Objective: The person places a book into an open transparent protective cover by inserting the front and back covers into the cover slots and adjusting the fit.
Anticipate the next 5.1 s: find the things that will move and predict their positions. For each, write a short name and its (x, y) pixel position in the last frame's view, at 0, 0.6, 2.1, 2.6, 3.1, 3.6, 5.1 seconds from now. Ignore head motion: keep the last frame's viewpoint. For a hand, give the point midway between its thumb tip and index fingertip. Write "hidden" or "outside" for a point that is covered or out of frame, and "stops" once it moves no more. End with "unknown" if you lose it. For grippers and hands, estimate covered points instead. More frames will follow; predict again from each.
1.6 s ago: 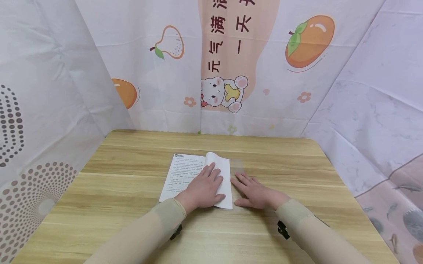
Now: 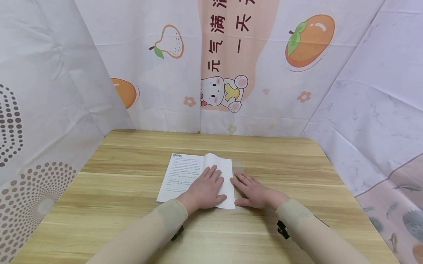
left hand: (227, 190) (227, 191) (222, 197) (221, 198) stops

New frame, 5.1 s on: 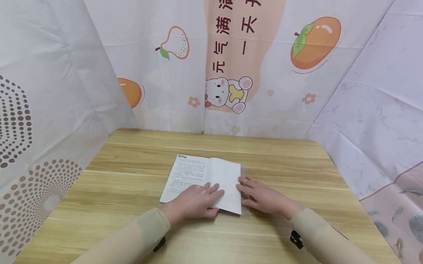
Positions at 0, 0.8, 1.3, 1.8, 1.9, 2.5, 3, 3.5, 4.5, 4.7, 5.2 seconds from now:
right hand: (244, 195) (251, 177) (255, 175) (261, 172) (261, 172) (255, 173) (251, 175) (249, 176) (247, 178) stops

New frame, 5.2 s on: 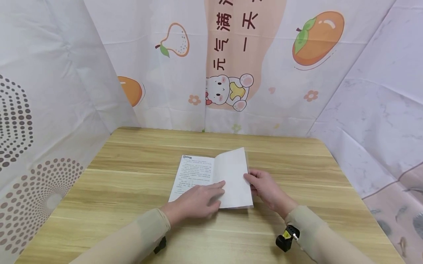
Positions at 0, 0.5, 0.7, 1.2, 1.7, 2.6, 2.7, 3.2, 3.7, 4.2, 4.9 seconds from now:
red paperback book: (212, 178) (212, 178) (212, 178) (211, 176) (210, 176) (211, 188) (213, 189) (215, 189) (218, 187) stops
transparent plastic book cover: (241, 178) (241, 178) (240, 177) (237, 176) (229, 176) (221, 183) (221, 183) (220, 186) stops
left hand: (227, 198) (226, 194) (225, 194) (229, 188) (232, 179) (226, 168) (226, 169) (219, 174) (213, 177) (209, 181) (204, 174)
right hand: (246, 177) (245, 177) (244, 175) (242, 172) (237, 174) (230, 181) (229, 183) (224, 191) (225, 196) (229, 196) (230, 199)

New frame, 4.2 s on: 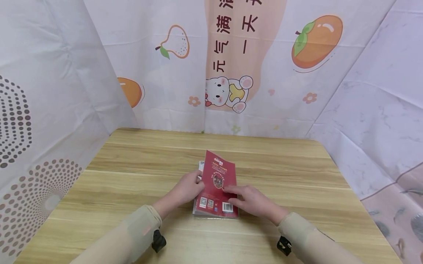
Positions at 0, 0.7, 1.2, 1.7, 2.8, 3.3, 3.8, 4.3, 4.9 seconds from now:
left hand: (208, 182) (203, 175) (205, 179) (204, 183) (212, 190) (213, 190) (214, 190) (214, 192) (218, 191)
right hand: (229, 197) (229, 201) (230, 198) (233, 195) (233, 194) (234, 188) (236, 184) (235, 180) (230, 177)

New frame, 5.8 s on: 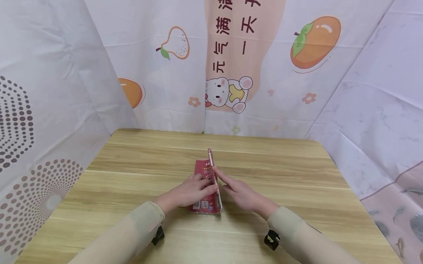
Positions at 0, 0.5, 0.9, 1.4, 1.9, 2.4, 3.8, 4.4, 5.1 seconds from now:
red paperback book: (209, 185) (208, 185) (208, 185) (206, 184) (207, 182) (209, 177) (218, 174) (220, 177) (220, 182)
transparent plastic book cover: (209, 185) (208, 185) (208, 185) (206, 184) (207, 182) (209, 177) (218, 174) (220, 177) (220, 182)
left hand: (219, 184) (218, 182) (219, 183) (217, 188) (215, 179) (216, 174) (214, 172) (214, 177) (210, 189)
right hand: (222, 178) (220, 178) (220, 178) (217, 177) (216, 177) (217, 173) (234, 166) (236, 169) (235, 174)

